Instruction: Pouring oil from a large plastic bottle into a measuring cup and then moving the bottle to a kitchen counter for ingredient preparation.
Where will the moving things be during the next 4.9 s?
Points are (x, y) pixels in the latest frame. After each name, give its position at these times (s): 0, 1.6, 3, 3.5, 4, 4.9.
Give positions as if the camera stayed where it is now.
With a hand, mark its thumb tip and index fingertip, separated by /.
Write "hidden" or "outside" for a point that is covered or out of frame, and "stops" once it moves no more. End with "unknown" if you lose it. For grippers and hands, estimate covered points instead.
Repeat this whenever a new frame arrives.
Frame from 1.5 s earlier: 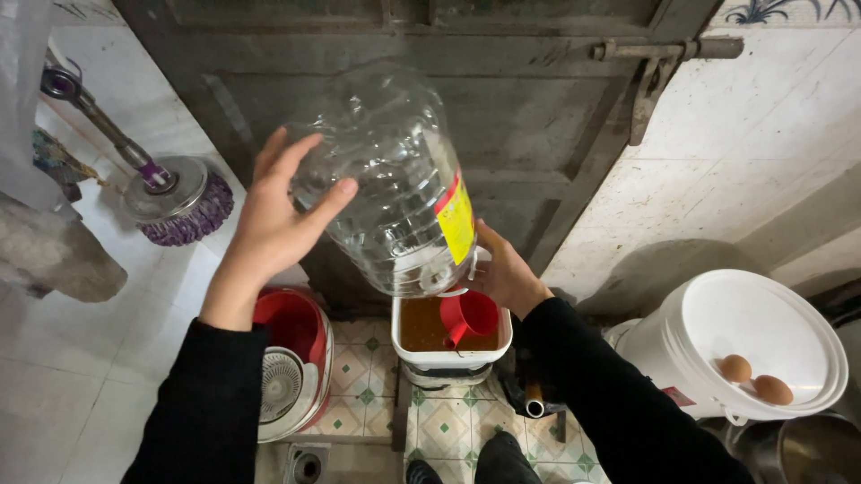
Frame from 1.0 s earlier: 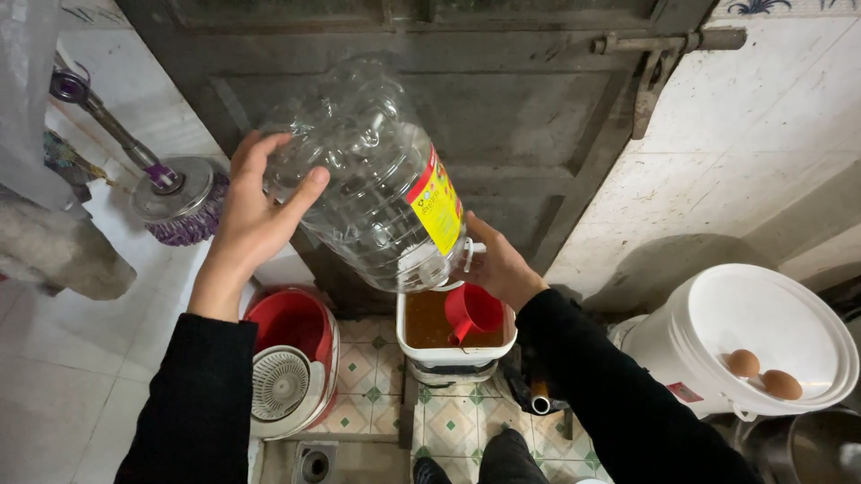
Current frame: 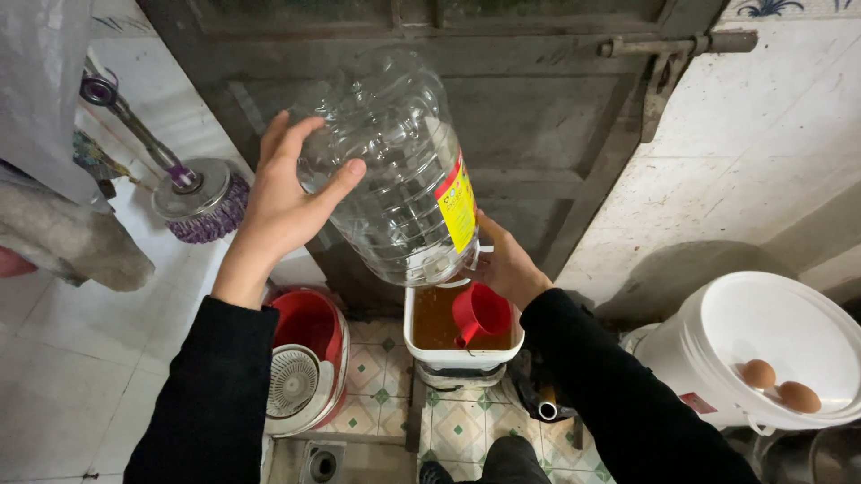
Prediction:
large clear plastic oil bottle: (394, 175) (382, 225) (448, 317) (761, 457) outside hidden
left hand: (368, 162)/(320, 122) (359, 239)/(323, 216) unknown
right hand: (472, 201)/(463, 223) (465, 206)/(463, 217) (454, 295)/(453, 282) outside outside unknown

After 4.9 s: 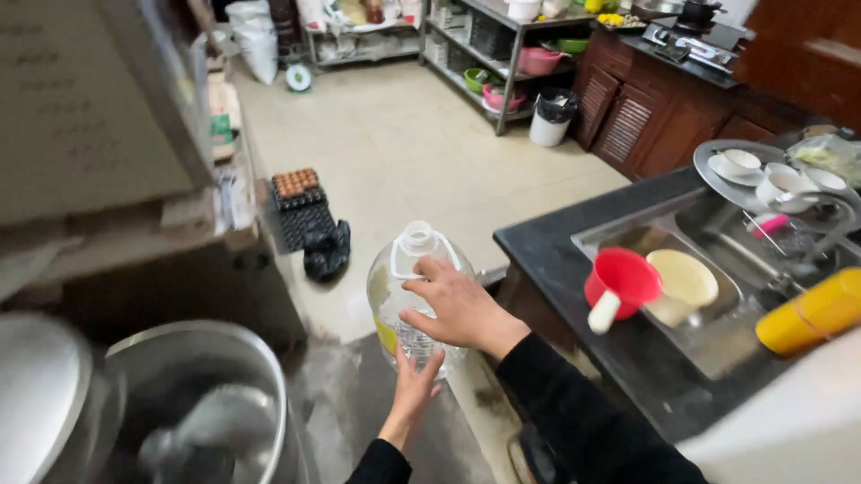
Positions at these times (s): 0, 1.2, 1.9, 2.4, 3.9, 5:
large clear plastic oil bottle: (418, 298) (402, 49) (431, 4) outside outside outside
yellow bottle cap: hidden (540, 17) (540, 17) (540, 17) hidden outside
left hand: (438, 350)/(398, 339) (413, 70)/(388, 70) (440, 15)/(415, 14) outside outside outside
right hand: (404, 314)/(407, 290) (396, 21)/(397, 12) outside outside outside/(553, 3) outside

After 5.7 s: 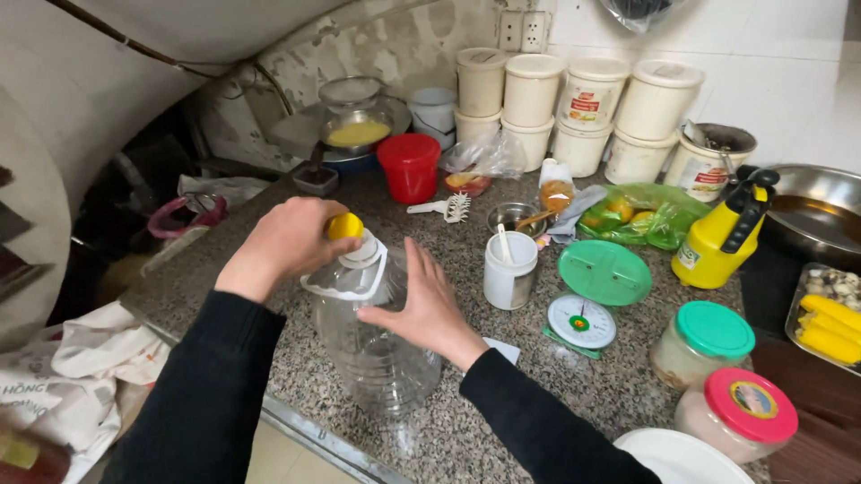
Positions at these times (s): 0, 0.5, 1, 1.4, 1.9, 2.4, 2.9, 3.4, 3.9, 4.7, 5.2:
large clear plastic oil bottle: (373, 323) (363, 321) (367, 319) (367, 310) (374, 306) (383, 299) (373, 314) (370, 326) (370, 326) hidden hidden
yellow bottle cap: (344, 227) (358, 230) (359, 232) (362, 236) (360, 233) (355, 239) (355, 239) (355, 239) hidden hidden hidden
wide white plastic tub: (679, 460) (679, 460) (679, 460) (679, 460) (679, 460) outside (663, 328) (582, 416) (545, 406) hidden hidden
left hand: (354, 245)/(345, 219) (366, 245)/(356, 227) (375, 237)/(348, 228) (382, 244)/(348, 242) (376, 242)/(352, 231) (380, 330)/(384, 300) (393, 397)/(399, 371) (392, 472)/(393, 446) outside unknown
right hand: (349, 314)/(408, 240) (351, 312)/(394, 247) (355, 311)/(397, 247) (357, 309)/(396, 246) (481, 359)/(497, 322) outside (733, 360)/(720, 354) (644, 434)/(637, 430) outside unknown

